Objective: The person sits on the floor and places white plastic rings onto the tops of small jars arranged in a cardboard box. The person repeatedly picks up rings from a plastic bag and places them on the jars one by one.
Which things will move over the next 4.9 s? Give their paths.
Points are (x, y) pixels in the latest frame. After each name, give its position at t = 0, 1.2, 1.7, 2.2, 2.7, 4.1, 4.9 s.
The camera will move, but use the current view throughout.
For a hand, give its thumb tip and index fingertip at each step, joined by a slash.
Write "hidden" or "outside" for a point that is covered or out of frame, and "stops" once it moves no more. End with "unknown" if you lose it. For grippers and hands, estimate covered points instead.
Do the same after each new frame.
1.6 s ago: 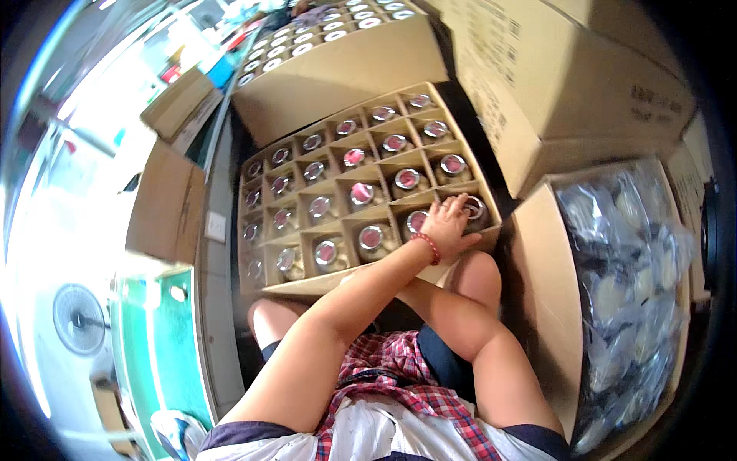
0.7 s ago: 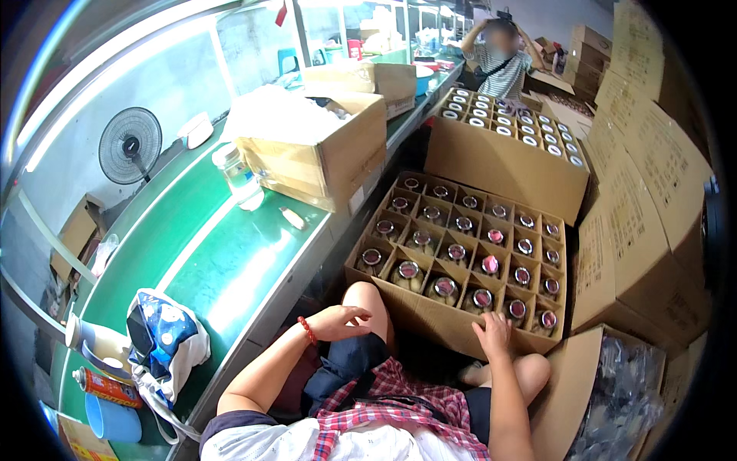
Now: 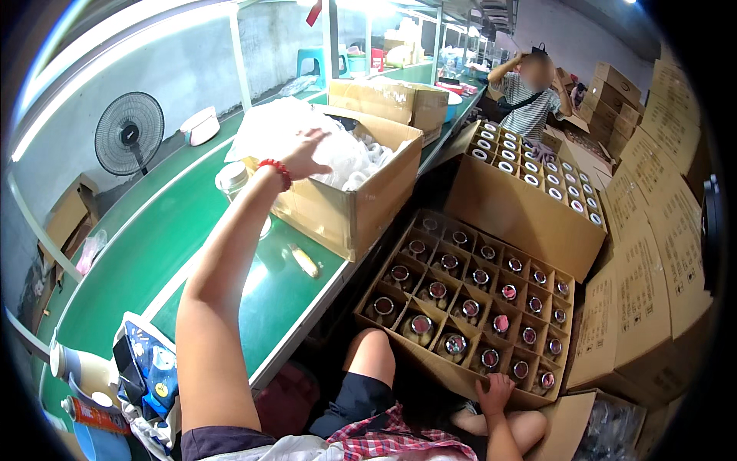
clear plastic bag: (297, 141) (307, 147) (303, 116) (364, 132) (344, 107) (352, 108) (353, 104)
left hand: (328, 173)/(330, 132) (257, 128)/(249, 138) (282, 25)/(283, 27) (401, 85)/(402, 90) (339, 120)/(300, 78) (351, 97)/(322, 63) (345, 104)/(310, 78)
right hand: (480, 383)/(489, 377) (479, 385)/(487, 379) (489, 344)/(495, 331) (366, 103)/(384, 76) (340, 74)/(337, 72) (366, 70)/(365, 71) (352, 45)/(351, 42)

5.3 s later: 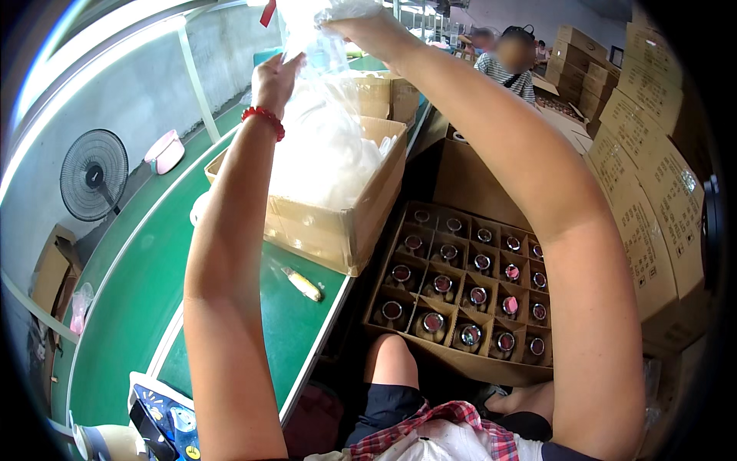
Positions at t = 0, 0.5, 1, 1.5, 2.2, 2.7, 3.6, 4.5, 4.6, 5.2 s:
clear plastic bag: (320, 98) (339, 96) (335, 89) (338, 51) (514, 144) (621, 447) hidden hidden hidden hidden
left hand: (303, 56)/(299, 57) (332, 100)/(299, 78) (387, 168)/(380, 141) (370, 167)/(358, 166) (339, 157)/(337, 151) (310, 131)/(306, 133) (332, 161)/(297, 120) (333, 173)/(331, 130) (328, 169)/(326, 131) (295, 133)/(303, 117)
right hand: (321, 30)/(315, 28) (339, 89)/(342, 85) (346, 89)/(343, 90) (350, 47)/(344, 49) (529, 138)/(514, 124) (624, 451)/(623, 452) outside unknown

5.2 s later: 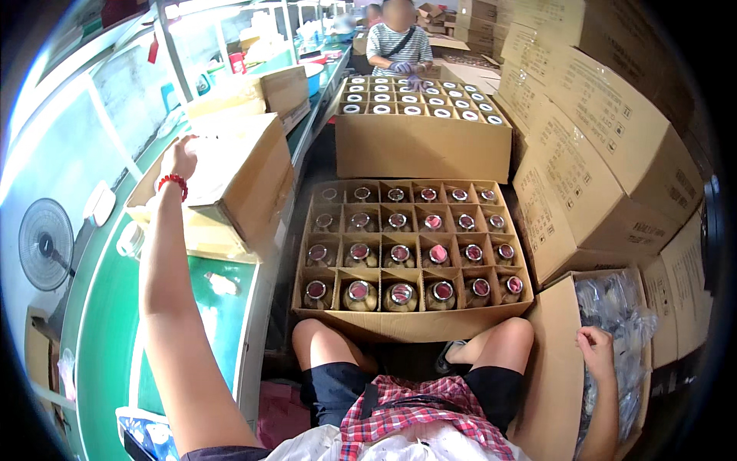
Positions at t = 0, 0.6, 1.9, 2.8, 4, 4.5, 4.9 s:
bunch of white plastic rings: hidden hidden hidden (162, 138) (362, 221) (404, 264) (412, 255)
white plastic ring: hidden hidden hidden hidden hidden (458, 259) (516, 283)
left hand: (186, 154)/(190, 137) (155, 124)/(152, 110) (215, 168)/(202, 160) (171, 134)/(174, 135) (362, 205)/(365, 198) (406, 252)/(406, 247) (412, 244)/(414, 240)
right hand: (581, 336)/(581, 336) (548, 341)/(545, 340) (487, 357)/(484, 356) (484, 354)/(483, 353) (446, 255)/(436, 248) (470, 266)/(463, 263) (517, 290)/(520, 285)

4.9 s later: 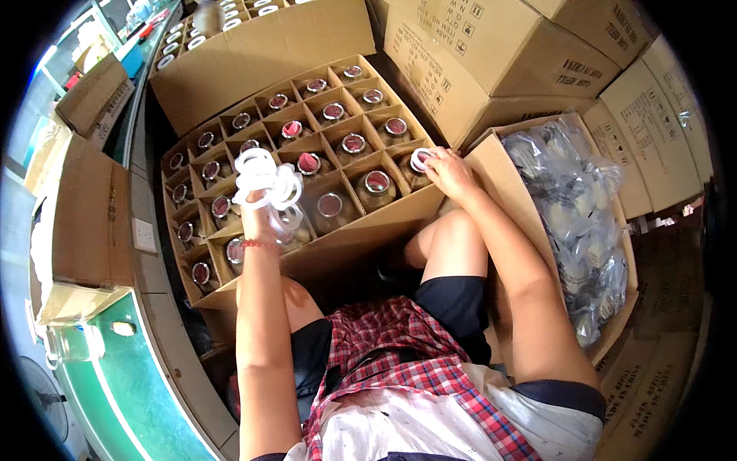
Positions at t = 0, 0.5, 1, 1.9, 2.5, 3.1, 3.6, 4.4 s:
bunch of white plastic rings: (269, 184) (270, 185) (269, 185) (261, 183) (268, 179) (272, 183) (267, 177) (274, 151)
left hand: (261, 173)/(267, 165) (263, 175)/(264, 166) (265, 178)/(265, 168) (258, 175)/(255, 167) (265, 177)/(263, 167) (268, 175)/(266, 166) (263, 166)/(268, 158) (273, 147)/(277, 137)
right hand: (428, 167)/(430, 161) (428, 173)/(422, 167) (437, 170)/(433, 169) (344, 165)/(337, 152) (301, 192)/(291, 178) (395, 118)/(398, 112) (407, 126)/(406, 122) (415, 137)/(406, 131)

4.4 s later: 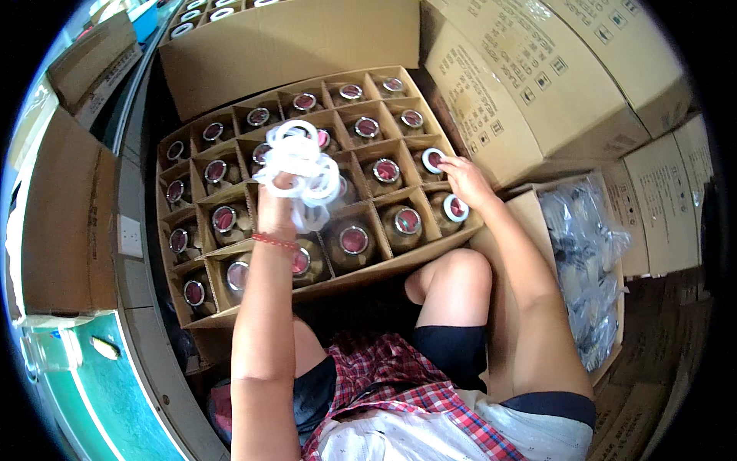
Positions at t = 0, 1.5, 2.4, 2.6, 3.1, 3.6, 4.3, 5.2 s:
bunch of white plastic rings: (299, 168) (323, 180) (325, 181) (320, 180) (326, 185) (323, 187) (312, 184) (292, 180)
white plastic ring: hidden hidden hidden hidden (328, 147) (328, 139) (322, 150) (389, 84)
left hand: (300, 165)/(304, 151) (325, 168)/(324, 152) (330, 167)/(332, 154) (322, 163)/(324, 153) (330, 169)/(333, 161) (327, 167)/(329, 158) (315, 165)/(317, 153) (286, 161)/(291, 155)
right hand: (448, 173)/(439, 165) (428, 125)/(420, 120) (334, 132)/(332, 125) (338, 135)/(340, 132) (338, 139)/(338, 140) (351, 125)/(346, 125) (354, 157)/(344, 130) (397, 89)/(397, 85)

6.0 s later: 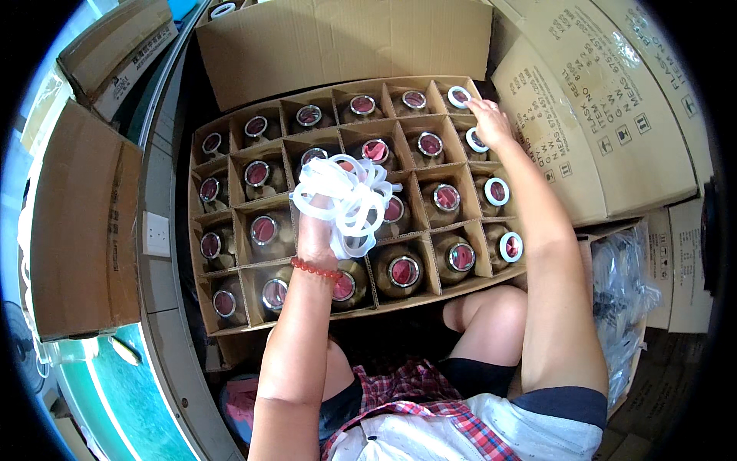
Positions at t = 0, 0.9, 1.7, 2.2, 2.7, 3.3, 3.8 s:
bunch of white plastic rings: (344, 199) (347, 202) (347, 201) (346, 198) (340, 199) (359, 207) (338, 200)
white plastic ring: hidden (360, 150) (412, 101) (416, 101) stops
left hand: (332, 177)/(349, 166) (337, 174)/(354, 164) (335, 175)/(355, 169) (330, 175)/(352, 163) (325, 176)/(340, 164) (352, 180)/(371, 169) (321, 175)/(346, 162)
right hand: (483, 117)/(469, 100) (372, 136)/(368, 138) (420, 110)/(415, 106) (424, 97)/(425, 94) (418, 105)/(414, 99) (406, 183)/(395, 179) (443, 148)/(441, 138)

